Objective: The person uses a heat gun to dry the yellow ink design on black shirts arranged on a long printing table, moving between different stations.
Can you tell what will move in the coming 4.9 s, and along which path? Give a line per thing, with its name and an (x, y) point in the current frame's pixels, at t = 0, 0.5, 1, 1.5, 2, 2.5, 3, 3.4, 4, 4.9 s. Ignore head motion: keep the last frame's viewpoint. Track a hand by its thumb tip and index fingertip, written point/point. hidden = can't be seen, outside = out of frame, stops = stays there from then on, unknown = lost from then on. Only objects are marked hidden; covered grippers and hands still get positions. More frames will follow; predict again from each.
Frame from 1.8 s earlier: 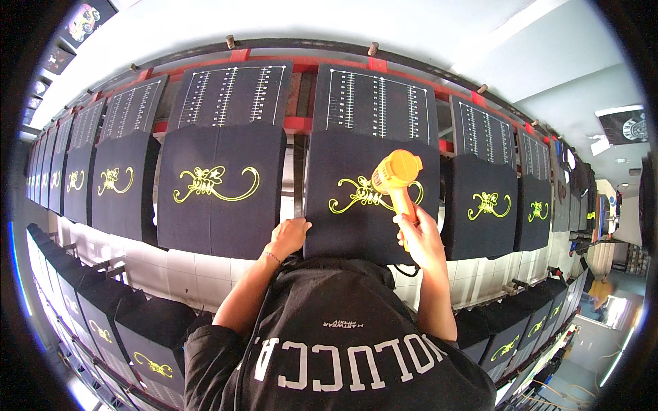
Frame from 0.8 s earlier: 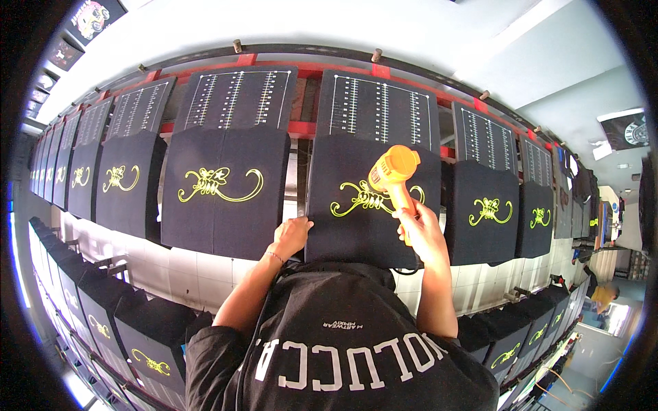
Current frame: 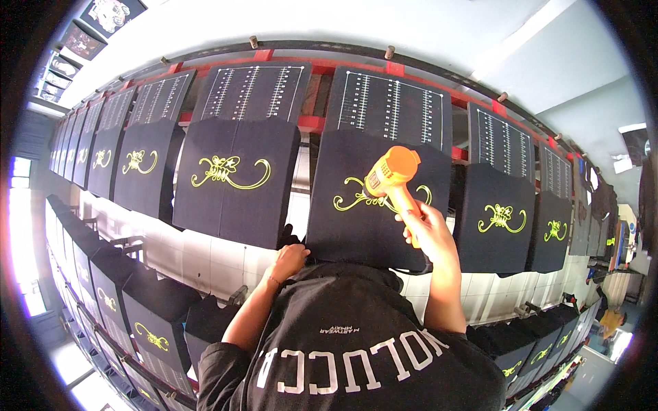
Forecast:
orange heat gun: (394, 177) (394, 190) (387, 172) (373, 165) (362, 165) (361, 164) (383, 174) (395, 188) (380, 186) (368, 196)
left hand: (309, 250)/(301, 255) (312, 228)/(305, 236) (313, 235)/(304, 242) (242, 204)/(240, 211) (194, 205)/(181, 204) (203, 208)/(190, 205) stops
right hand: (403, 212)/(400, 203) (403, 229)/(401, 224) (393, 212)/(391, 203) (378, 202)/(378, 199) (365, 205)/(367, 194) (368, 203)/(368, 194) (387, 214)/(389, 203) (400, 227)/(401, 217) (386, 226)/(387, 216) (375, 237)/(377, 223)

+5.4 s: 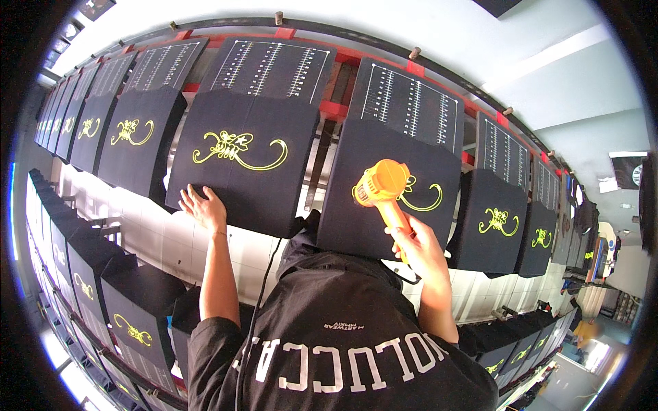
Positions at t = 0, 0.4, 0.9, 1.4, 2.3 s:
orange heat gun: (382, 188) (380, 177) (383, 175) (377, 180) (281, 122)
right hand: (391, 229)/(391, 219) (390, 219)/(388, 208) (393, 217)/(390, 204) (389, 222)/(386, 211) (273, 177)/(278, 172)

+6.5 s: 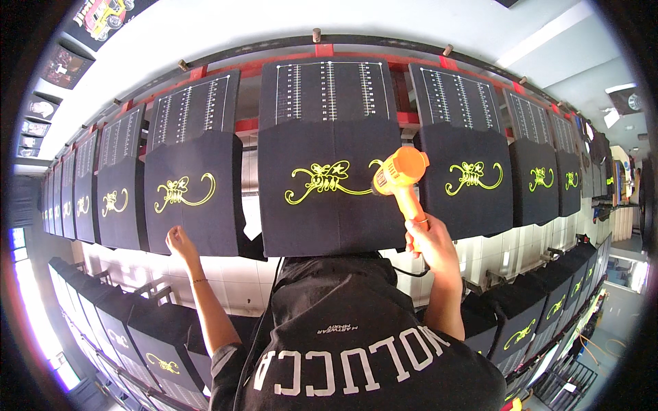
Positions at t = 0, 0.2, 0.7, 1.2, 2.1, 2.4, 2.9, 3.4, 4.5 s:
orange heat gun: (401, 176) (394, 177) (390, 181) (381, 178) (358, 171) (356, 168) (356, 164) (343, 166) (315, 167)
left hand: (178, 227)/(176, 227) (180, 236)/(172, 240) stops
right hand: (408, 221)/(407, 227) (403, 222)/(403, 227) (396, 227)/(396, 231) (393, 226)/(391, 231) (372, 217)/(371, 220) (367, 216)/(369, 219) (366, 212)/(367, 214) (357, 214)/(358, 214) (336, 210)/(340, 212)

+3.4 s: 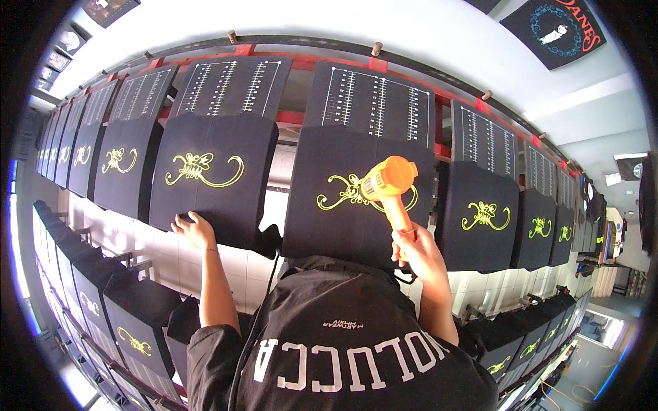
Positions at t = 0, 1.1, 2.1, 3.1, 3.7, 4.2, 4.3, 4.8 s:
orange heat gun: (390, 184) (365, 179) (407, 180) (411, 171) (403, 166) (386, 169) (381, 169) (372, 163)
left hand: (189, 212)/(175, 218) (189, 213)/(175, 217) (188, 213)/(174, 217) (184, 218)/(173, 228) (165, 226)/(170, 224) stops
right hand: (396, 232)/(392, 232) (379, 225)/(378, 227) (415, 224)/(413, 227) (409, 214)/(406, 218) (401, 207)/(398, 214) (388, 215)/(387, 221) (386, 213)/(385, 220) (377, 208)/(376, 213)

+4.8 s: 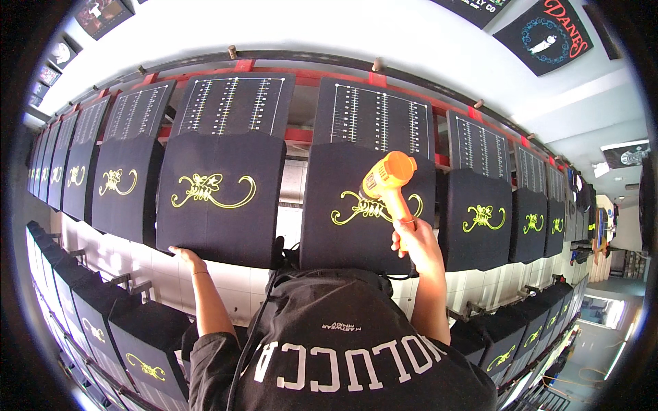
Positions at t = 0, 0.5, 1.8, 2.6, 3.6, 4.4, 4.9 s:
orange heat gun: (389, 180) (383, 179) (382, 183) (410, 205) (377, 197) (383, 203) (372, 212)
left hand: (170, 245)/(175, 244) (172, 238)/(185, 230) (174, 237)/(185, 234) (191, 236)/(205, 241) (195, 233)/(203, 238) (163, 227)/(158, 239) (163, 228)/(161, 238)
right hand: (396, 221)/(393, 225) (390, 221)/(388, 225) (393, 225)/(391, 227) (417, 246)/(415, 249) (390, 240)/(387, 240) (386, 247)/(384, 250) (379, 257)/(377, 260)

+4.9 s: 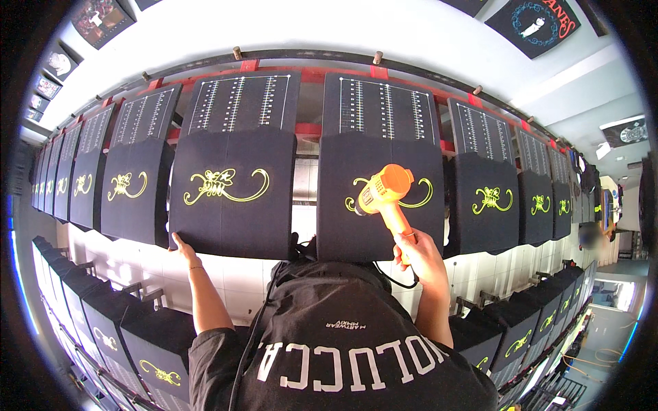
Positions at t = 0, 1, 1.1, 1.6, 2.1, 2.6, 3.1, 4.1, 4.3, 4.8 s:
orange heat gun: (386, 193) (366, 189) (368, 185) (374, 186) (366, 182) (384, 196) (278, 173) (245, 155) (247, 156) (252, 151)
left hand: (173, 231)/(172, 242) (172, 233)/(170, 243) (173, 232)/(171, 243) (176, 230)/(173, 241) (183, 226)/(173, 231) outside (120, 361)/(131, 360) (70, 294)/(77, 297) (59, 300)/(65, 305) (62, 316)/(67, 324)
right hand: (396, 236)/(394, 240) (379, 232)/(378, 234) (378, 230)/(378, 231) (384, 230)/(383, 233) (380, 225)/(379, 228) (397, 238)/(397, 241) (291, 220)/(294, 223) (239, 198)/(248, 204) (238, 199)/(248, 205) (244, 195)/(251, 203)

